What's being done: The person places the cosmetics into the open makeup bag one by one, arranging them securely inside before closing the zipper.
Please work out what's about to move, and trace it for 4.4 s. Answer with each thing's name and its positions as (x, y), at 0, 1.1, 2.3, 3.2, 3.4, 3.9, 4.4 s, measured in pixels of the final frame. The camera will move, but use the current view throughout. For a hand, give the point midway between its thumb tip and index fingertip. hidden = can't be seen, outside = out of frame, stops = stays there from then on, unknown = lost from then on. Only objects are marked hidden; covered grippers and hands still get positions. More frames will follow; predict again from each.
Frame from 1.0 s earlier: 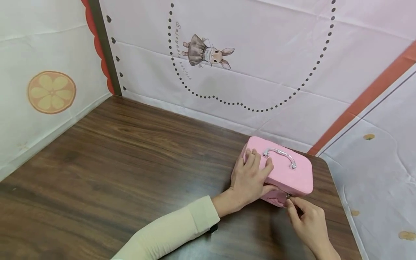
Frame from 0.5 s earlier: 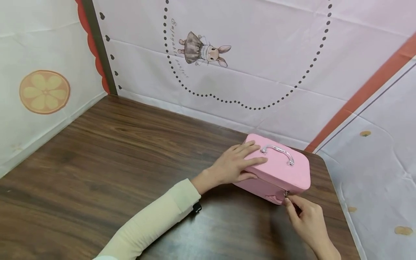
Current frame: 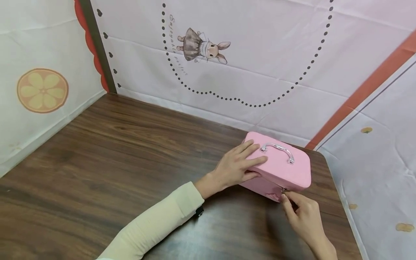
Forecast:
left hand: (261, 168) (268, 174) (252, 172) (261, 180) (263, 180) (266, 180) (268, 182)

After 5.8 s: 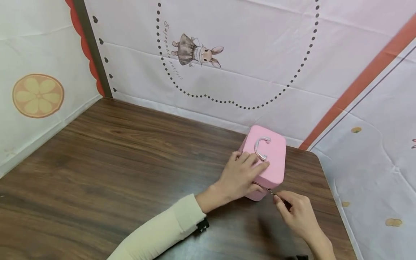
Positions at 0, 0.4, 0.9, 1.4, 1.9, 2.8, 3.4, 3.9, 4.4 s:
left hand: (263, 179) (244, 170) (245, 170) (248, 172) (253, 175) (257, 175) (260, 176) (255, 165) (254, 164)

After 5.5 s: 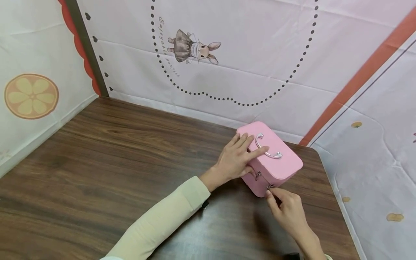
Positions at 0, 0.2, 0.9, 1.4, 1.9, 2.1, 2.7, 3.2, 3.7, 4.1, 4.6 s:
pink makeup case with silver handle: (266, 157) (266, 158) (265, 157) (267, 157) (267, 157) (264, 156) (263, 157) (258, 160) (252, 160) (251, 160) (247, 154)
left hand: (258, 161) (259, 161) (260, 160) (260, 160) (257, 153) (266, 160) (279, 178) (262, 172) (257, 177) (253, 175) (235, 163)
right hand: (267, 199) (264, 196) (258, 188) (257, 187) (290, 171) (302, 157) (296, 160) (283, 174) (273, 170) (273, 153) (269, 157)

